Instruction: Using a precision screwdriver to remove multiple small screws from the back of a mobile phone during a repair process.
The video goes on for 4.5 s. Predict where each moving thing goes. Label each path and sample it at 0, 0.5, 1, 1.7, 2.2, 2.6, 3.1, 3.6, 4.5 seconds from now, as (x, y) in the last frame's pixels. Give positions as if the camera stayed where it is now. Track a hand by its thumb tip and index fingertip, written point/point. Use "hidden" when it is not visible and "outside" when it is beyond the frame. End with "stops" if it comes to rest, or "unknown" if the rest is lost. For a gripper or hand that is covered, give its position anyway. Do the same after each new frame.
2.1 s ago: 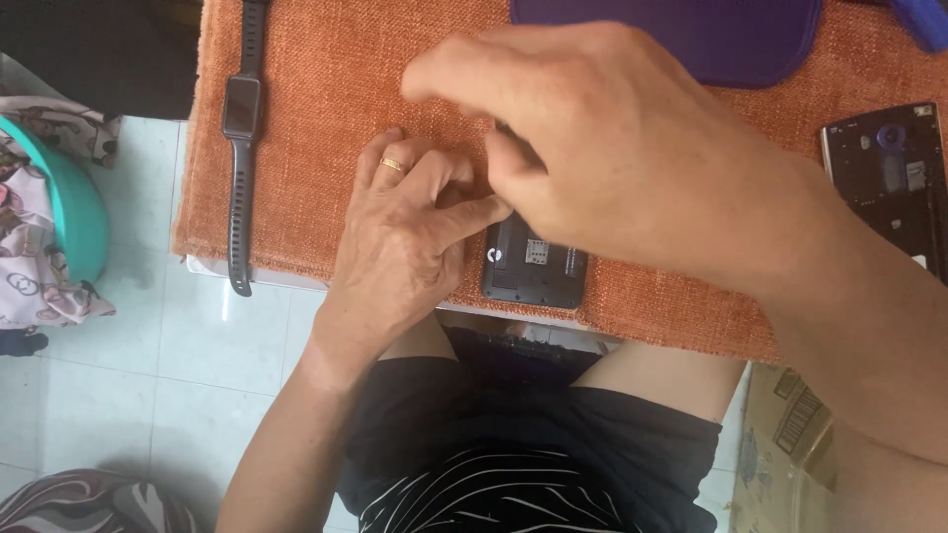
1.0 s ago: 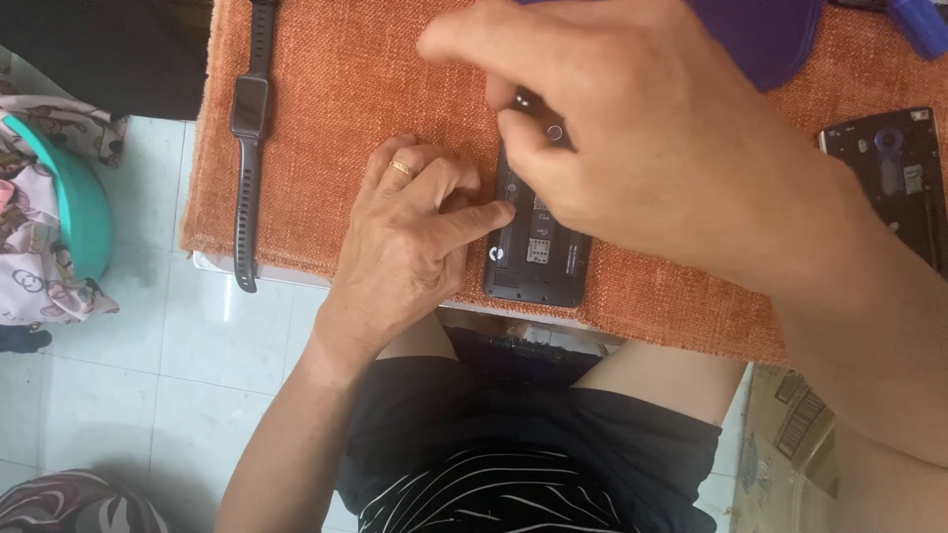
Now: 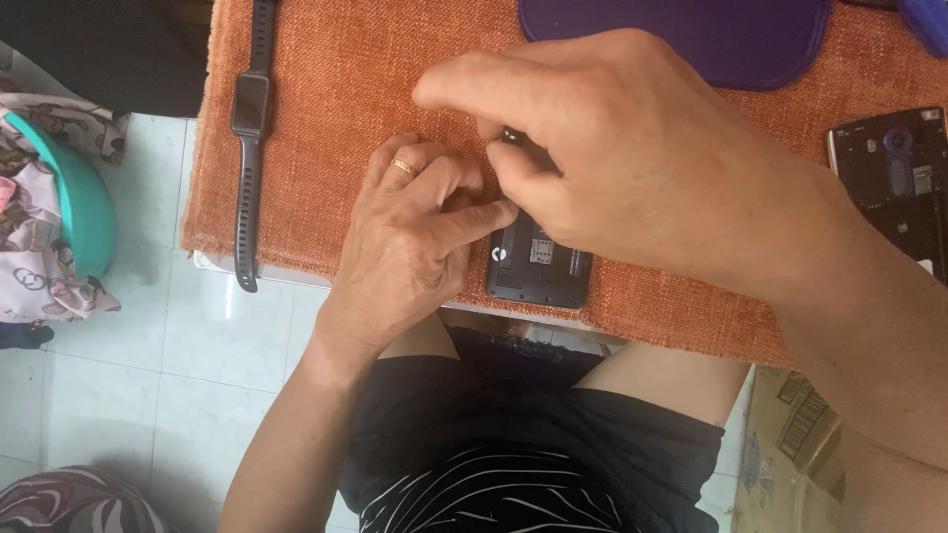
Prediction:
black precision screwdriver: (512, 136) (553, 118) (607, 127) (602, 124) (597, 125) (602, 123) (607, 123) (602, 126) (594, 128)
right hand: (513, 128)/(435, 114) (559, 117)/(463, 74) (603, 132)/(592, 58) (604, 126)/(586, 56) (596, 127)/(583, 52) (601, 125)/(587, 51) (605, 124)/(592, 47) (597, 110)/(595, 41) (588, 107)/(592, 43)

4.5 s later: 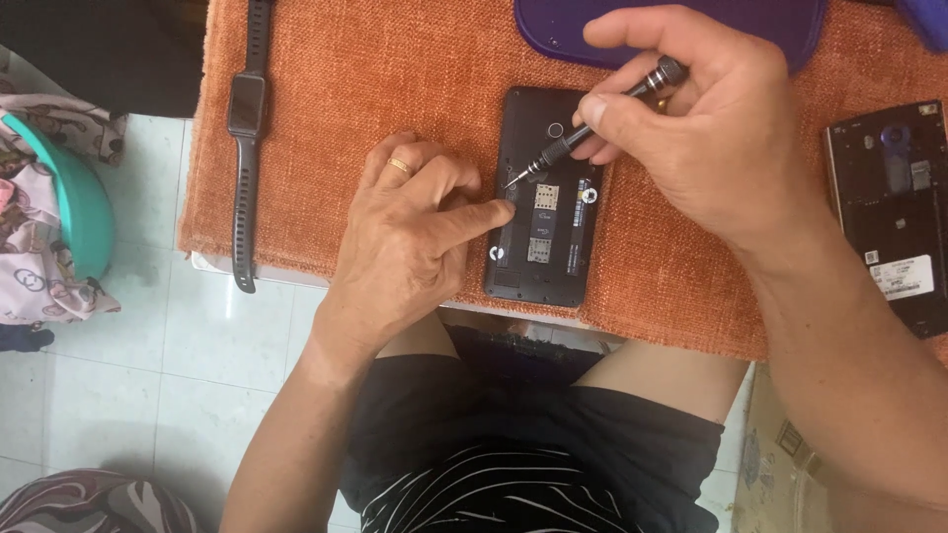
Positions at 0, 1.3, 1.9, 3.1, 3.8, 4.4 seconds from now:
black precision screwdriver: (590, 126) (591, 128) (593, 129) hidden (577, 116) (604, 141)
left hand: (486, 193)/(508, 209) (483, 191)/(508, 207) (485, 194)/(508, 206) (470, 227)/(503, 210) (462, 224)/(506, 210) (470, 220)/(502, 209)
right hand: (583, 104)/(587, 40) (575, 93)/(586, 41) (578, 96)/(591, 41) (473, 170)/(468, 177) (552, 116)/(506, 63) (594, 146)/(601, 81)

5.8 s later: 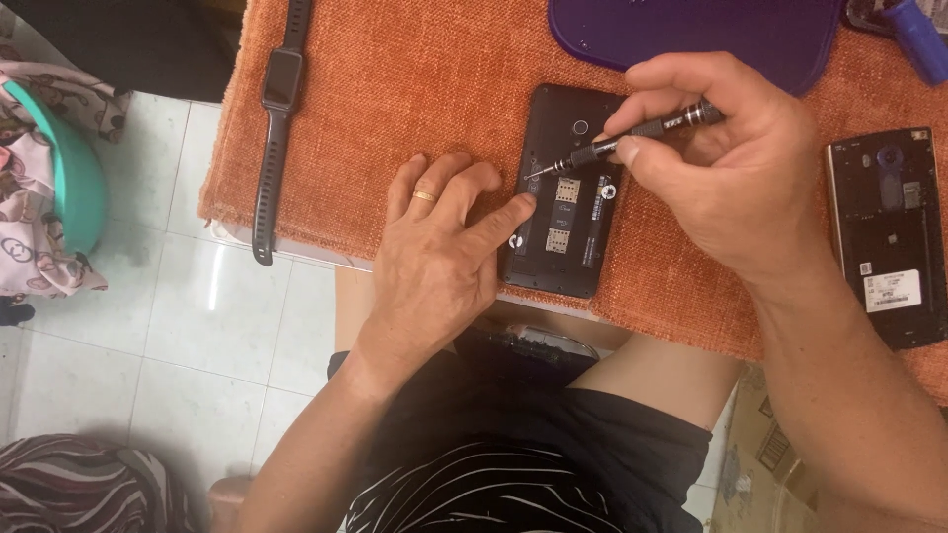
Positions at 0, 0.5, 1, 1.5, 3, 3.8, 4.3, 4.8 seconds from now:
black precision screwdriver: (628, 139) (650, 133) (651, 132) hidden hidden hidden hidden hidden
right hand: (620, 138)/(629, 80) (615, 141)/(603, 91) (616, 141)/(604, 92) (541, 157)/(482, 147) (489, 142)/(463, 130) (514, 136)/(462, 147) (530, 122)/(480, 138) (507, 118)/(498, 117)

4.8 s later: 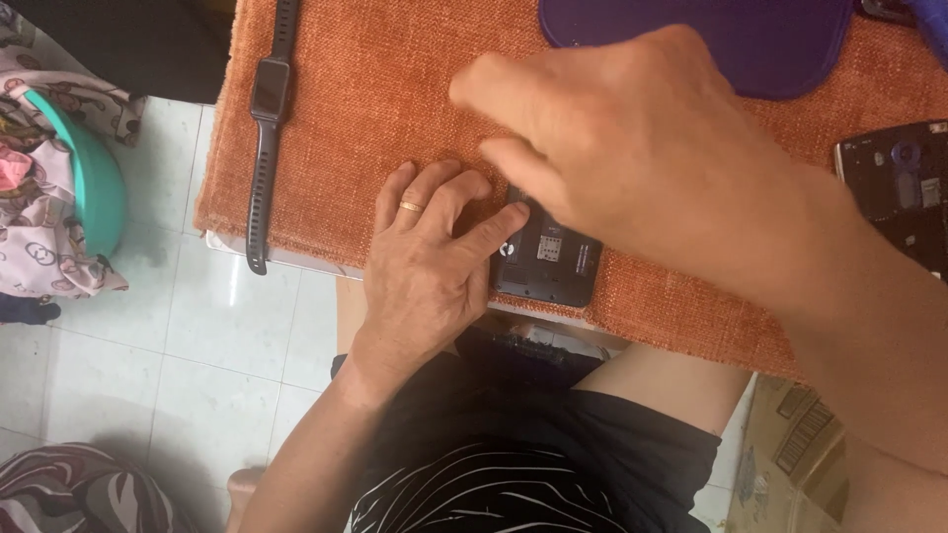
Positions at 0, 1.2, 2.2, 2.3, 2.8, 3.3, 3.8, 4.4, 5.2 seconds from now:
left hand: (481, 219)/(521, 208) (475, 217)/(524, 207) (461, 163)/(532, 165) (452, 162)/(535, 160) (490, 157)/(510, 171) (470, 156)/(513, 148) (456, 151)/(522, 168) (449, 151)/(519, 144) (453, 183)/(471, 117)
right hand: (489, 129)/(478, 129) (494, 160)/(462, 176) (514, 160)/(475, 134) (518, 162)/(482, 155) (522, 156)/(468, 141) (503, 128)/(484, 142) (494, 155)/(434, 144) (497, 132)/(474, 153) (494, 186)/(493, 202)

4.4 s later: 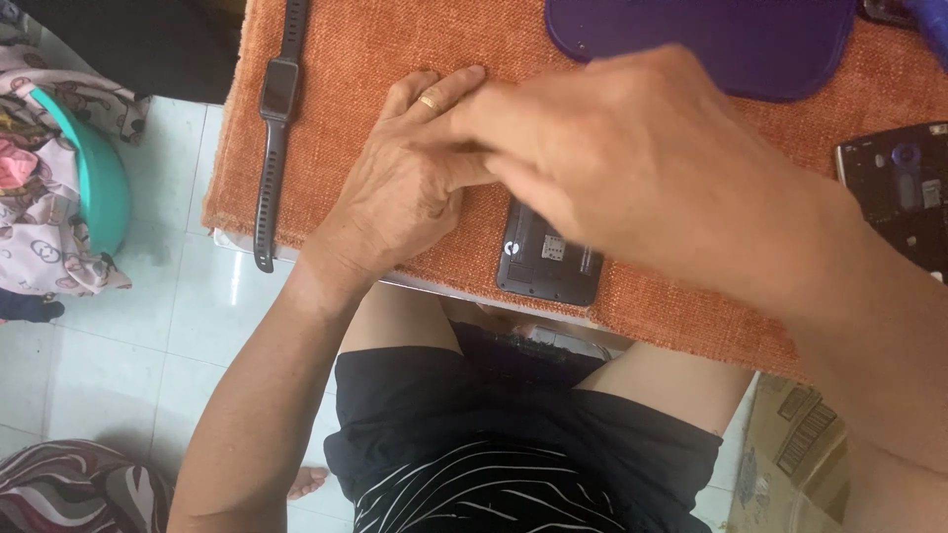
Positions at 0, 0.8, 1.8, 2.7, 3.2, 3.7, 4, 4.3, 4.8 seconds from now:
left hand: (454, 149)/(524, 143) (458, 182)/(475, 116) (477, 147)/(528, 161) (471, 150)/(532, 158) (453, 140)/(515, 137) (457, 145)/(528, 167) (465, 147)/(534, 164) stops
right hand: (503, 130)/(480, 151) (500, 183)/(499, 199) (526, 152)/(465, 142) (504, 156)/(444, 138) (519, 143)/(454, 168) (505, 128)/(453, 116) (516, 141)/(447, 122) (518, 144)/(438, 126) (508, 141)/(465, 125)

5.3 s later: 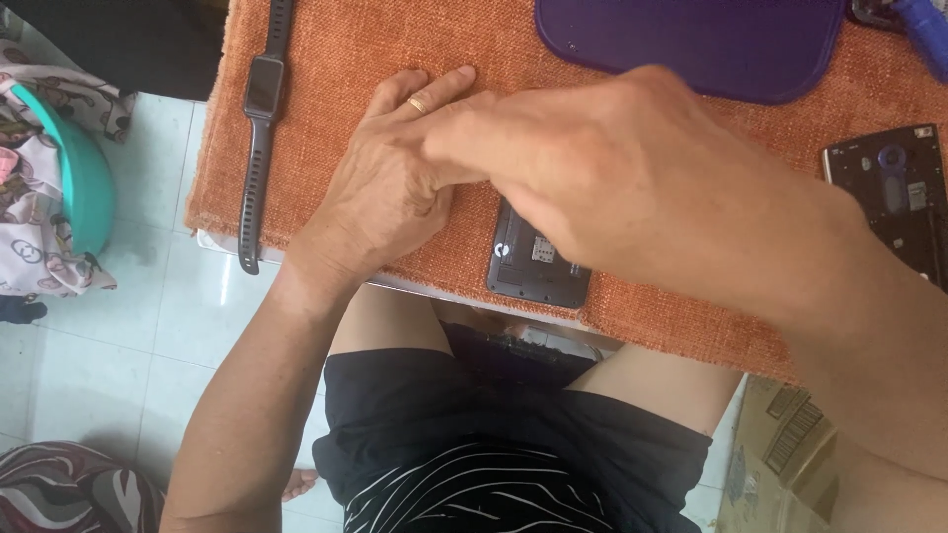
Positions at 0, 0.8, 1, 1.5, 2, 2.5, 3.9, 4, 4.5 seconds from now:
left hand: (446, 143)/(505, 151) (456, 145)/(521, 163) (450, 148)/(521, 163) (456, 140)/(514, 149) (443, 142)/(484, 122) (458, 144)/(527, 162) (444, 140)/(503, 140) (451, 142)/(504, 161) (452, 140)/(516, 163)
right hand: (493, 158)/(429, 146) (514, 163)/(458, 164) (483, 136)/(447, 123) (488, 150)/(461, 146) (526, 154)/(472, 190) (516, 155)/(441, 150) (517, 157)/(450, 179) (489, 159)/(437, 148) (526, 144)/(464, 174)

